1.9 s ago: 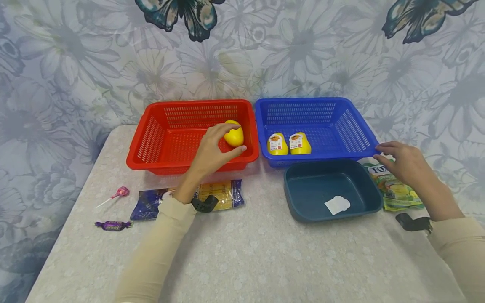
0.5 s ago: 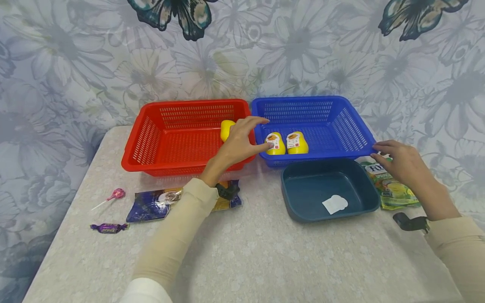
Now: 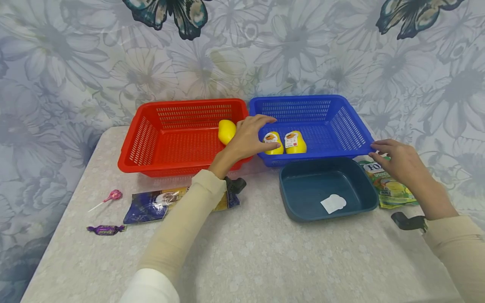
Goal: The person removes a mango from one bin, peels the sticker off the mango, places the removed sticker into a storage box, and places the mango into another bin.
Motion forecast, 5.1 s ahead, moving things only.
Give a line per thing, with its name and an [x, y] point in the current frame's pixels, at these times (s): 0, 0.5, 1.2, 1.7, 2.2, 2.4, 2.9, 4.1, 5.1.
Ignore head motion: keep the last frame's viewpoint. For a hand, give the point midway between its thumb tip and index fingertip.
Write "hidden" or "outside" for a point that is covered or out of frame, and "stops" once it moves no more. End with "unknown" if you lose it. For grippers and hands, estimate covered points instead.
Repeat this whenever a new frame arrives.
yellow mango: [296, 143] [296, 143] [296, 143] [296, 143] [297, 142] [297, 142] [297, 137] [292, 135] [276, 153]
white printed fruit sticker: [291, 140] [291, 140] [291, 140] [291, 140] [295, 139] [295, 138] [294, 131] [286, 130] [269, 147]
left hand: [272, 133] [280, 132] [290, 134] [291, 139] [290, 141] [291, 140] [293, 135] [288, 133] [274, 152]

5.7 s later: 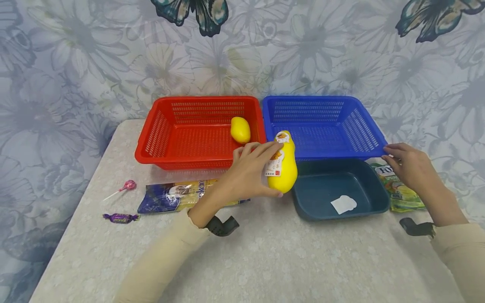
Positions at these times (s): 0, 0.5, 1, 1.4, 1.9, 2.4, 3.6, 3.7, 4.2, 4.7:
yellow mango: [282, 169] [269, 184] [258, 200] [254, 216] [252, 226] stops
white printed fruit sticker: [274, 163] [261, 180] [250, 196] [246, 212] [245, 221] [244, 221] [245, 223] [244, 222] [246, 224] [259, 216]
left hand: [276, 168] [263, 185] [252, 201] [248, 216] [247, 226] stops
right hand: [378, 154] [379, 153] [379, 154] [379, 153] [379, 154] [349, 155] [248, 214] [246, 215] [247, 216] [261, 209]

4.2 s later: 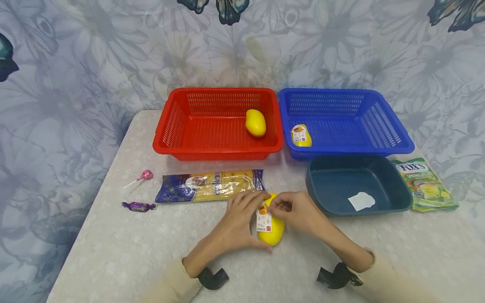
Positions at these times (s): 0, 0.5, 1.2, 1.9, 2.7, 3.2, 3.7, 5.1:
white printed fruit sticker: [264, 218] [278, 210] [326, 177] [338, 178] [323, 186] stops
right hand: [264, 210] [279, 204] [330, 175] [340, 179] [337, 176] [319, 163] [300, 154] [271, 149]

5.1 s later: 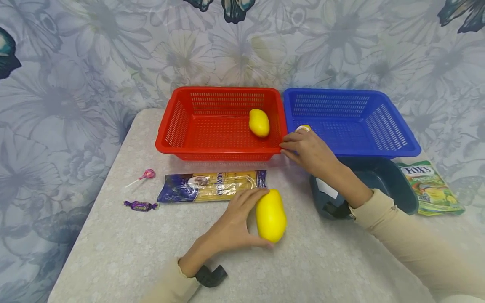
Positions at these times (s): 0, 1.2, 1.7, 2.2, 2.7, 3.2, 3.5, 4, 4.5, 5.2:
yellow mango: [271, 216] [236, 124] [238, 105] [238, 114] [238, 123] stops
left hand: [265, 217] [231, 124] [233, 102] [233, 110] [234, 120] [233, 120] [233, 118] [231, 107] [220, 110] [182, 129]

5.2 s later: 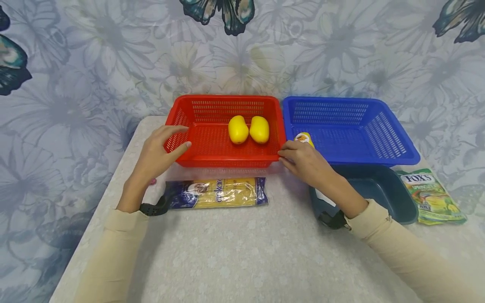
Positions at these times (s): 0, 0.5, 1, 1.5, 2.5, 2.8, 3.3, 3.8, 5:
left hand: [183, 136] [165, 149] [160, 154] stops
right hand: [272, 159] [272, 159] [272, 159] [273, 159] [315, 150] [326, 150] [347, 151] [367, 151] [402, 156]

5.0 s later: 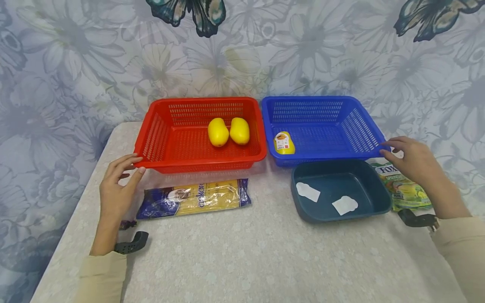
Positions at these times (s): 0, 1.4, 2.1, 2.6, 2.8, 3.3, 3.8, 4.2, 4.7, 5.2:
yellow mango with a white label: [284, 143] [284, 143] [284, 143] [284, 143] [284, 143] [284, 143] [286, 144] [288, 143] [292, 135] [289, 133]
left hand: [136, 162] [208, 136] [251, 126] [273, 128] [280, 130] [285, 137] [279, 141] [282, 140] [286, 132] [284, 130]

